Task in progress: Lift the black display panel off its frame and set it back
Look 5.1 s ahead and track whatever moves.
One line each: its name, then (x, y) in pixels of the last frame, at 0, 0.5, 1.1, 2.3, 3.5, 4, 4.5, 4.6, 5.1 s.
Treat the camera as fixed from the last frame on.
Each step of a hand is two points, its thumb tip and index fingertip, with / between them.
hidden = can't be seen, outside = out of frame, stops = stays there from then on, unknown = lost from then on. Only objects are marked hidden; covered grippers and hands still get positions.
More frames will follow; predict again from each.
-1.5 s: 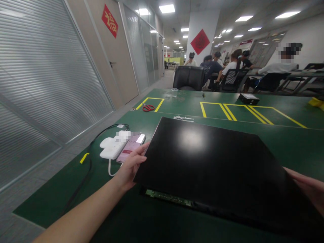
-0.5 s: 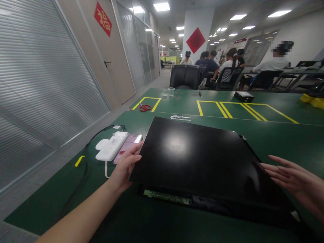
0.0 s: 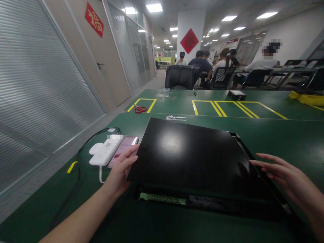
black display panel: (192, 157) (200, 161) (203, 162) stops
left hand: (141, 156)/(143, 144) (150, 160)/(150, 149) (151, 162)/(152, 152) (150, 168)/(154, 158) (152, 168)/(154, 157) (149, 168)/(154, 155) (147, 167)/(152, 153) (147, 167)/(153, 153) (148, 162)/(152, 150)
right hand: (261, 163)/(256, 157) (265, 163)/(262, 162) (260, 164)/(260, 167) (259, 165)/(258, 169) unknown

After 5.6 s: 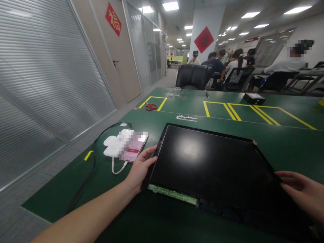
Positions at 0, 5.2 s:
left hand: (159, 157)/(157, 148) (165, 208)/(178, 173)

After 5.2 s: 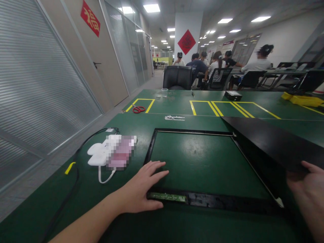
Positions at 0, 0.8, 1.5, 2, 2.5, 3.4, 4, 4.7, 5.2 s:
black display panel: hidden hidden (218, 155) (190, 157) (188, 155) (197, 160) (198, 164) stops
left hand: (159, 209)/(169, 173) (160, 183)/(165, 163) (139, 153)/(151, 149) (130, 152)/(137, 141) (135, 155)/(141, 142) (148, 161)/(151, 148) (150, 163)/(151, 151) (151, 164)/(154, 154) (153, 165)/(155, 155)

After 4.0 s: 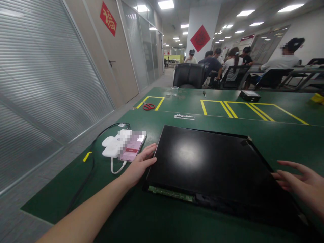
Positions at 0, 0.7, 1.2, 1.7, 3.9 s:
left hand: (159, 159)/(160, 148) (159, 161)/(162, 151) (161, 162)/(163, 152) (162, 162)/(163, 152) (152, 198)/(162, 189)

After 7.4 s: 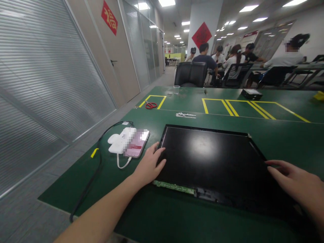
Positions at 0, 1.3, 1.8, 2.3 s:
left hand: (163, 159)/(165, 149) (160, 152)/(158, 143) (164, 152)/(163, 146) (167, 162)/(166, 148)

